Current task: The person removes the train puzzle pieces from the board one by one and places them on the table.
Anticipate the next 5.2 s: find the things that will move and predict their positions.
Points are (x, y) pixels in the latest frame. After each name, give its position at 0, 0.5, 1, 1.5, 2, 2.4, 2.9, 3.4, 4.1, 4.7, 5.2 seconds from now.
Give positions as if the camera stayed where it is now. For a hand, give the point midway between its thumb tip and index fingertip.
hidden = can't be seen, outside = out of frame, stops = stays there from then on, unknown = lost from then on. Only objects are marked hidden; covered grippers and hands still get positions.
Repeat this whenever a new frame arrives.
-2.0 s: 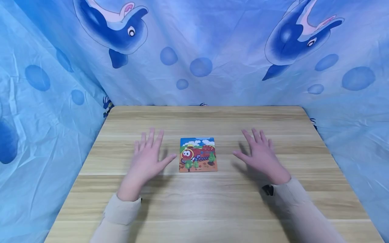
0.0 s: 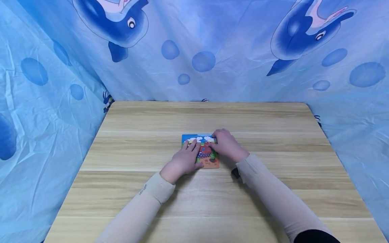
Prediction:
puzzle piece with white cloud and red tab: (210, 140) (210, 140) (210, 139) (209, 139) (211, 139) (228, 139) (246, 140) (257, 140) stops
right hand: (207, 141) (209, 139) (208, 141) (208, 138) (211, 137) (227, 136) (246, 137) (256, 138) (257, 140) (256, 139) (257, 136)

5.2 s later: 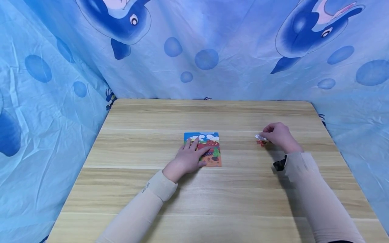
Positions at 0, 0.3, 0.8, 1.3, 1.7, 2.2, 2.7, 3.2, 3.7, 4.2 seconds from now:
puzzle piece with blue sky and clouds: (202, 137) (202, 137) (202, 137) (202, 137) (202, 137) (202, 137) (202, 137) (202, 137) (202, 136) (217, 134)
right hand: (259, 135) (250, 132) (223, 138) (209, 139) (203, 141) (202, 143) (202, 142) (201, 136) (203, 135) (217, 132)

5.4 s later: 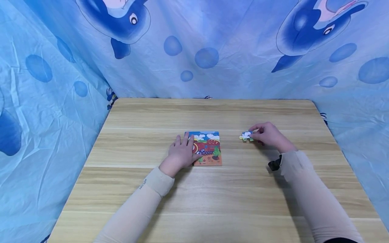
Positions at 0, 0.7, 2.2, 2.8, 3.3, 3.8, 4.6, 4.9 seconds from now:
right hand: (248, 135) (246, 136) (246, 132) (224, 137) (204, 140) (195, 142) (191, 144) (191, 143)

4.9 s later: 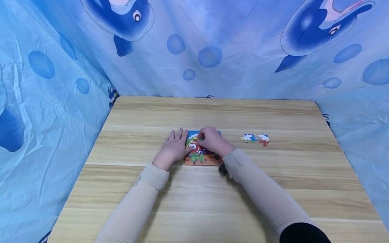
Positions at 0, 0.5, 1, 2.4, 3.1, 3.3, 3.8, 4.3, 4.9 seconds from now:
puzzle corner piece with cloud and train chimney: (193, 136) (193, 136) (196, 135) (233, 135) stops
right hand: (193, 142) (192, 140) (195, 132) (231, 133) (230, 136) (231, 137) (229, 136) (214, 148) (213, 149)

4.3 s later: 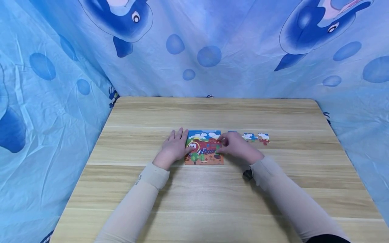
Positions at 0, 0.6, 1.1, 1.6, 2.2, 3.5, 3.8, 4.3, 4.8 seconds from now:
red and green puzzle piece: (216, 148) (216, 148) (216, 148) (216, 147) (215, 147) (248, 150) (259, 152) (266, 152) (266, 152)
right hand: (214, 147) (213, 149) (213, 149) (213, 149) (214, 145) (251, 147) (261, 150) (268, 150) (268, 149)

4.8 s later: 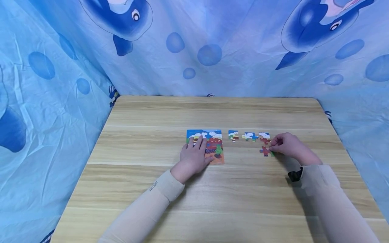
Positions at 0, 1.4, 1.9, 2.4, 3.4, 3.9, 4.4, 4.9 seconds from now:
right hand: (269, 149) (247, 142) (226, 144) (209, 146) (204, 145) (204, 143) (203, 142) (210, 140)

